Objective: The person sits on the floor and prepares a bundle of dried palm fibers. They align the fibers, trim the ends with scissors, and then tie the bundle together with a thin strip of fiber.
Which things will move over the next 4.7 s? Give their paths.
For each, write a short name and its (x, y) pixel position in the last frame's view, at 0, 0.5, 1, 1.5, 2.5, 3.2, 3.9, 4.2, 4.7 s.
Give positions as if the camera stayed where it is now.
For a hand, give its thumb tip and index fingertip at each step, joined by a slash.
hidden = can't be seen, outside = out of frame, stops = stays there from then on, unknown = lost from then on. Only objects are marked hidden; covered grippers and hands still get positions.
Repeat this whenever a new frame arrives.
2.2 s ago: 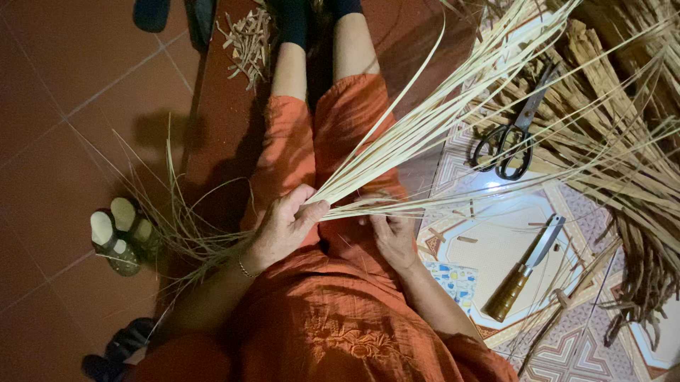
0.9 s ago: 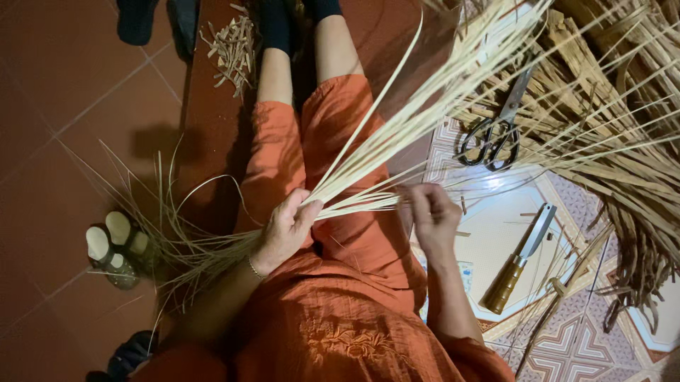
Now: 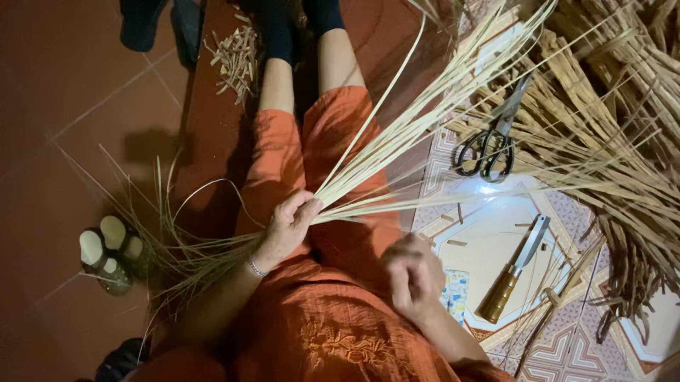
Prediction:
bundle of pale palm fibers: (345, 180) (343, 190) (333, 198) (333, 199) (345, 191) (345, 200) (347, 192) (349, 195) (333, 177)
left hand: (319, 203)/(317, 207) (317, 205)/(318, 202) (309, 195)/(316, 202) (308, 194)/(316, 201) (325, 205)/(325, 205) (333, 205)/(327, 208) (325, 207)/(324, 204) (327, 206)/(323, 208) (301, 200)/(297, 203)
right hand: (389, 259)/(389, 263) (343, 210)/(347, 191) (349, 194)/(349, 181) (349, 194)/(345, 180) (345, 199)/(350, 183) (352, 202)/(355, 187) (345, 210)/(338, 198) (450, 166)/(446, 166) outside

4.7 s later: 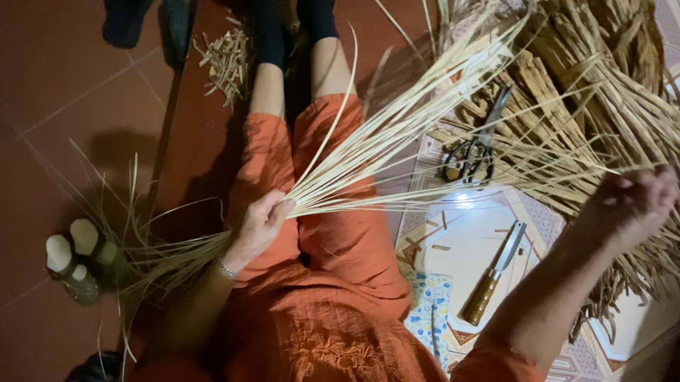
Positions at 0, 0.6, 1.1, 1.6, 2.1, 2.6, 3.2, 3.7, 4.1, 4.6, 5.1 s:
bundle of pale palm fibers: (323, 180) (315, 170) (310, 166) (309, 166) (320, 168) (319, 173) (327, 197) (345, 183) (400, 173) (442, 166) (445, 168)
left hand: (291, 203)/(286, 206) (282, 187)/(277, 189) (280, 185)/(275, 190) (282, 187)/(278, 187) (288, 190)/(285, 192) (286, 187)/(293, 183) (316, 235)/(316, 203) (255, 231)/(244, 219) (271, 221)/(254, 164) (277, 190)/(275, 182) (187, 138)/(191, 139)
right hand: outside/(677, 161) (605, 316)/(614, 312) outside (497, 239)/(515, 226) (539, 266)/(535, 261) (423, 260)/(420, 245) (357, 153)/(337, 160) (475, 103)/(451, 145) unknown

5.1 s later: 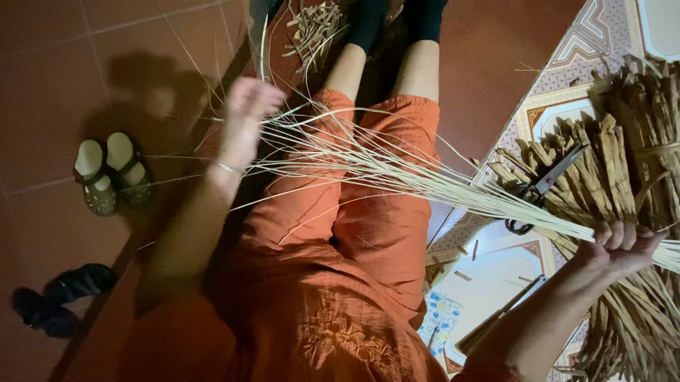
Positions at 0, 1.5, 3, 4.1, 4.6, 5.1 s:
bundle of pale palm fibers: (489, 202) (483, 203) (486, 207) (480, 203) (452, 202) (439, 202)
left hand: (270, 92)/(272, 93) (238, 110)/(213, 57) (368, 196)/(377, 144) (442, 247)/(459, 219) (416, 163)/(434, 162) (402, 165)/(420, 171)
right hand: outside/(649, 239) (667, 232)/(638, 238) (675, 231)/(644, 241) (666, 255)/(609, 266) (585, 243)/(532, 258) (550, 236)/(503, 251)

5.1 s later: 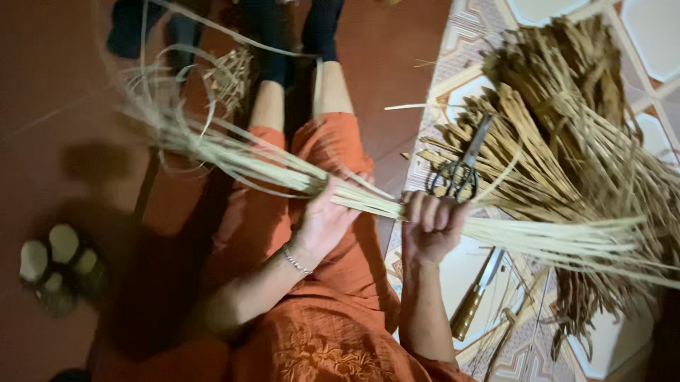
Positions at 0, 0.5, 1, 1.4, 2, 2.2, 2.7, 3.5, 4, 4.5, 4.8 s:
bundle of pale palm fibers: (372, 202) (362, 199) (351, 202) (341, 202) (285, 243) (199, 248) outside (342, 157) (328, 151) (327, 159) (325, 170)
left hand: (328, 177)/(347, 178) (300, 176)/(322, 174) (314, 176)/(327, 185) (274, 160)/(285, 172) (39, 217)/(79, 221) outside (318, 28)/outside (313, 181)/(307, 192) (310, 182)/(311, 182) (308, 186)/(309, 187) (294, 198)/(297, 203)
right hand: (473, 203)/(442, 229) (441, 193)/(411, 210) (409, 195)/(381, 203) (431, 232)/(403, 183) (509, 193)/(500, 182) (412, 152)/(411, 139) (98, 351)/(85, 360) (371, 174)/(370, 166) (401, 183)/(396, 181) (448, 184)/(444, 177) (417, 173)/(407, 161)

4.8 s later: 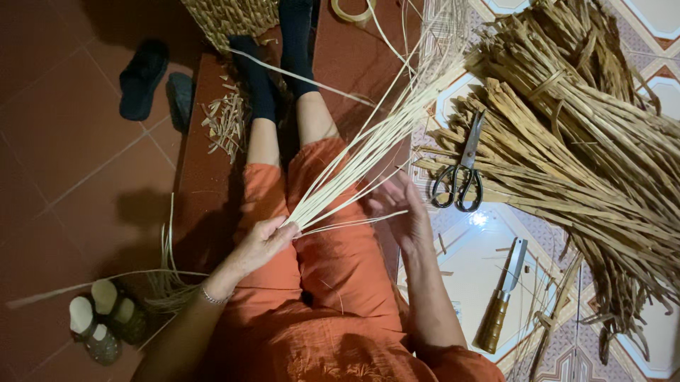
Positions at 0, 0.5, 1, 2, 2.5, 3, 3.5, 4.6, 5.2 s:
bundle of pale palm fibers: (321, 196) (309, 204) (301, 201) (289, 190) (264, 181) (269, 187) (281, 192) (317, 221) (306, 217)
black-handled scissors: (465, 164) (465, 164) (465, 164) (465, 164) (465, 165) (489, 190) (472, 281) (446, 220) (461, 219)
left hand: (294, 229)/(299, 232) (280, 238)/(288, 240) (275, 237)/(275, 242) (267, 225)/(266, 238) (247, 221)/(248, 233) (258, 221)/(261, 225) (269, 225)/(259, 235) (295, 257)/(287, 251) (280, 246)/(278, 251)
right hand: (410, 187)/(400, 174) (405, 171)/(405, 160) (552, 205)/(567, 173) (477, 208)/(477, 203) (451, 186)/(476, 169) (483, 204)/(497, 190) (494, 322)/(464, 274) (445, 259)/(457, 208) (452, 231)/(459, 214)

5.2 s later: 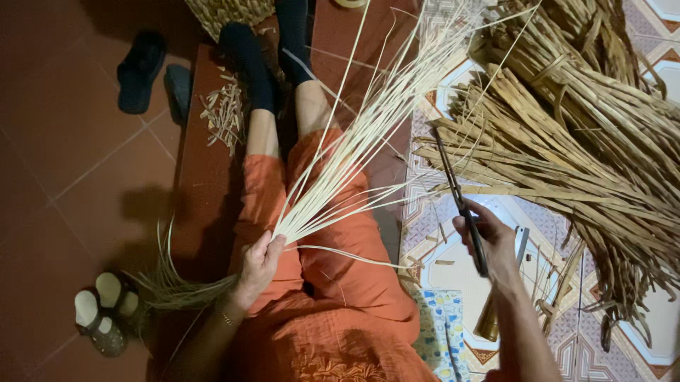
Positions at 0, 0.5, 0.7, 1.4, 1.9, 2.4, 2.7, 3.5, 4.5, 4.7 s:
bundle of pale palm fibers: (306, 208) (302, 201) (300, 202) (281, 189) (286, 200) (288, 203) (290, 202) (291, 210) (288, 212) (286, 213)
black-handled scissors: (462, 207) (411, 207) (418, 187) (478, 215) (441, 224) (445, 237) (448, 252) (421, 167) (421, 198) (415, 184)
left hand: (281, 237)/(279, 242) (275, 233)/(272, 242) (270, 234)/(271, 240) (261, 229)/(258, 236) (269, 234)/(260, 242) (269, 234)/(261, 240) (273, 234)/(265, 237) (273, 241)/(265, 243) stops
right hand: (453, 220)/(460, 203) (452, 218)/(393, 209) (454, 191)/(411, 200) (509, 229)/(466, 206) (490, 239)/(421, 209) (440, 253)/(462, 216) (476, 266)/(442, 236) (473, 171)/(404, 160) (474, 208)/(402, 188) (464, 187)/(395, 174)

